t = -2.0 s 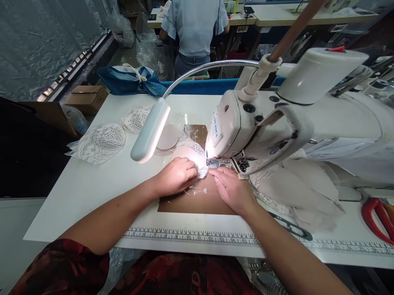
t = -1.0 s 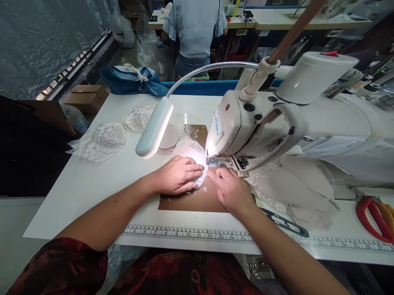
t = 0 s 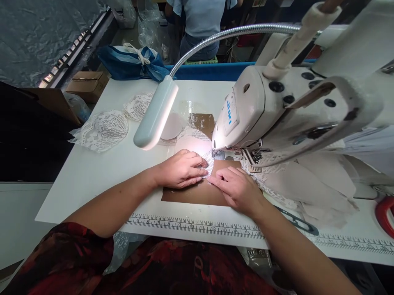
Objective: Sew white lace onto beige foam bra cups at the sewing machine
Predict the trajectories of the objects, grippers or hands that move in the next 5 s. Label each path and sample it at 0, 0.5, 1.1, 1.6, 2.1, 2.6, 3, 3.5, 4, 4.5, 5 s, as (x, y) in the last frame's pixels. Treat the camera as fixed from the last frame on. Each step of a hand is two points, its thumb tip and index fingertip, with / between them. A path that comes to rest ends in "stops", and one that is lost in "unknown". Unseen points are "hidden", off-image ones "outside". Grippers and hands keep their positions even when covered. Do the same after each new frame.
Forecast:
beige foam bra cup with white lace: (196, 151) (195, 151) (195, 150) (195, 146) (192, 142) (190, 141) (199, 167) (196, 165) (194, 159) (188, 144) (187, 137)
left hand: (202, 179)/(208, 176) (202, 181)/(208, 177) (206, 172)/(213, 163) (206, 170)/(214, 162) (207, 163)/(211, 158) (206, 165)/(208, 152) (205, 175)/(202, 169) (207, 178)/(212, 170) (202, 172)/(213, 166) (202, 160)/(211, 158) (197, 156)/(208, 150)
right hand: (220, 183)/(208, 181) (222, 182)/(211, 177) (220, 183)/(211, 181) (223, 176)/(212, 171) (222, 170)/(212, 162) (222, 170)/(212, 162) (228, 171)/(217, 165) (223, 183)/(215, 182) (222, 179)/(214, 172) (221, 171)/(213, 160) (221, 173)/(212, 162)

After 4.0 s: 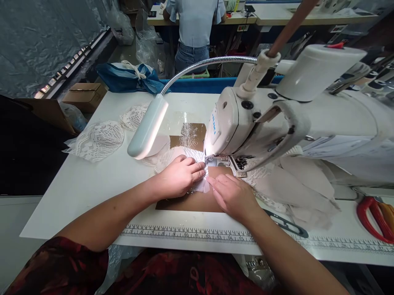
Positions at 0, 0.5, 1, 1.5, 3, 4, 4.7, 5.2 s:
beige foam bra cup with white lace: (188, 166) (182, 152) (180, 146) (171, 163) (182, 227) (187, 230) (190, 234) (192, 236)
black thread snips: (288, 225) (288, 225) (288, 225) (261, 216) (205, 193) (208, 190) (213, 196) (209, 199)
left hand: (196, 179)/(206, 172) (195, 167)/(204, 165) (191, 163)/(200, 157) (186, 172)/(192, 172) (197, 199)/(190, 203) (186, 197)/(199, 178) (201, 201)/(201, 198) (201, 204)/(200, 203)
right hand: (215, 185)/(207, 179) (214, 177)/(206, 167) (214, 179)/(205, 169) (271, 218)/(255, 205) (202, 196)/(197, 187) (196, 199)/(199, 191) (206, 200)/(203, 191) (202, 202)/(199, 196)

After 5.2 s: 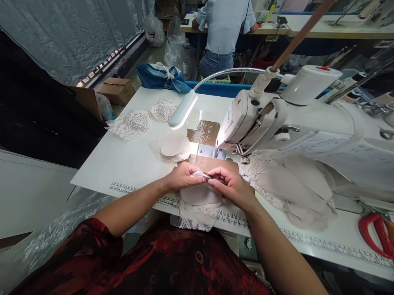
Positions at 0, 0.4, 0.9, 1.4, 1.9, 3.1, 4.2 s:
beige foam bra cup with white lace: (199, 197) (201, 195) (219, 196) stops
beige foam bra cup with white lace: (173, 147) (173, 147) (177, 164) (184, 176) (185, 177) (180, 178) (187, 177)
black thread snips: (215, 177) (223, 172) (222, 187) (209, 160) (210, 162) (202, 165) (213, 164)
left hand: (209, 180)/(207, 183) (204, 177)/(199, 178) (186, 152)/(185, 151) (193, 164)/(190, 163) (196, 167)/(196, 164) (198, 169)/(190, 171) (189, 156)/(190, 155)
right hand: (210, 180)/(207, 177) (214, 175)/(213, 167) (224, 189)/(220, 192) (197, 161)/(196, 161) (199, 162)/(199, 167) (199, 167)/(198, 165) (202, 164)/(204, 172)

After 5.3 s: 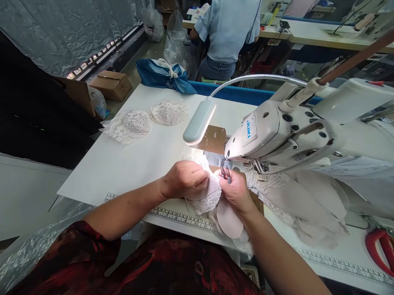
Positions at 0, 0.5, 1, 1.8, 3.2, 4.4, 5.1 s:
beige foam bra cup with white lace: (231, 220) (231, 220) (231, 220) (231, 220) (156, 113) (165, 112) (165, 112)
beige foam bra cup with white lace: (203, 188) (202, 189) (196, 201) (192, 194) (111, 123) (128, 125) (128, 125)
black thread snips: (226, 172) (223, 172) (227, 174) (216, 174) hidden (273, 244) (273, 244)
beige bra cup with mesh and lace: hidden hidden hidden hidden hidden (317, 201) (222, 214)
beige bra cup with mesh and lace: hidden hidden hidden hidden hidden (343, 218) (332, 215)
left hand: (207, 174)/(201, 180) (214, 190)/(217, 160) (207, 185)/(199, 183) (207, 177)/(206, 178) (131, 124)/(136, 114) (297, 205)/(331, 195) (224, 197)/(217, 201)
right hand: (216, 176)/(218, 182) (216, 176)/(218, 185) (212, 175)/(214, 181) (212, 177)/(209, 174) (171, 127)/(163, 113) (350, 229)/(354, 213) (357, 229)/(369, 228)

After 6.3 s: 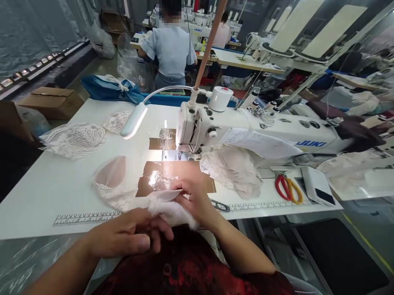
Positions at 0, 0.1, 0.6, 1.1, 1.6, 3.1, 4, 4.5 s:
beige bra cup with mesh and lace: (172, 207) (175, 215) (168, 207) (158, 210) (158, 207) (157, 199) (169, 177) (168, 162)
left hand: (154, 231)/(170, 209) (158, 239)/(171, 192) (164, 201)/(166, 200) (161, 213)/(163, 194) (133, 198)/(127, 191) unknown
right hand: (177, 196)/(172, 196) (171, 206)/(168, 206) (174, 191)/(179, 190) (165, 201)/(169, 206) (169, 200)/(174, 209) (173, 184)/(173, 186) (186, 173)/(181, 175) (190, 169)/(180, 165)

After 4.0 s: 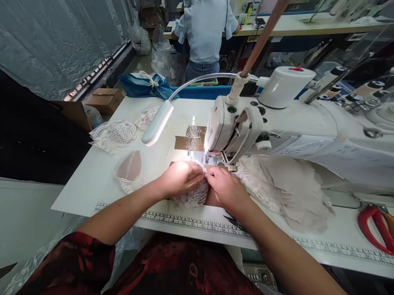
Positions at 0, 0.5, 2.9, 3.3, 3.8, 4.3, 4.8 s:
beige bra cup with mesh and lace: (130, 171) (130, 171) hidden (211, 196) (196, 219) (173, 179) (173, 187)
beige bra cup with mesh and lace: (193, 185) (193, 167) (135, 168) stops
left hand: (206, 179)/(200, 184) (204, 168)/(207, 166) (159, 207)/(161, 183) (160, 200)/(163, 199) (194, 230)/(197, 207) (179, 183)/(177, 183) (169, 180)/(173, 184)
right hand: (213, 181)/(207, 181) (218, 176)/(206, 169) unknown

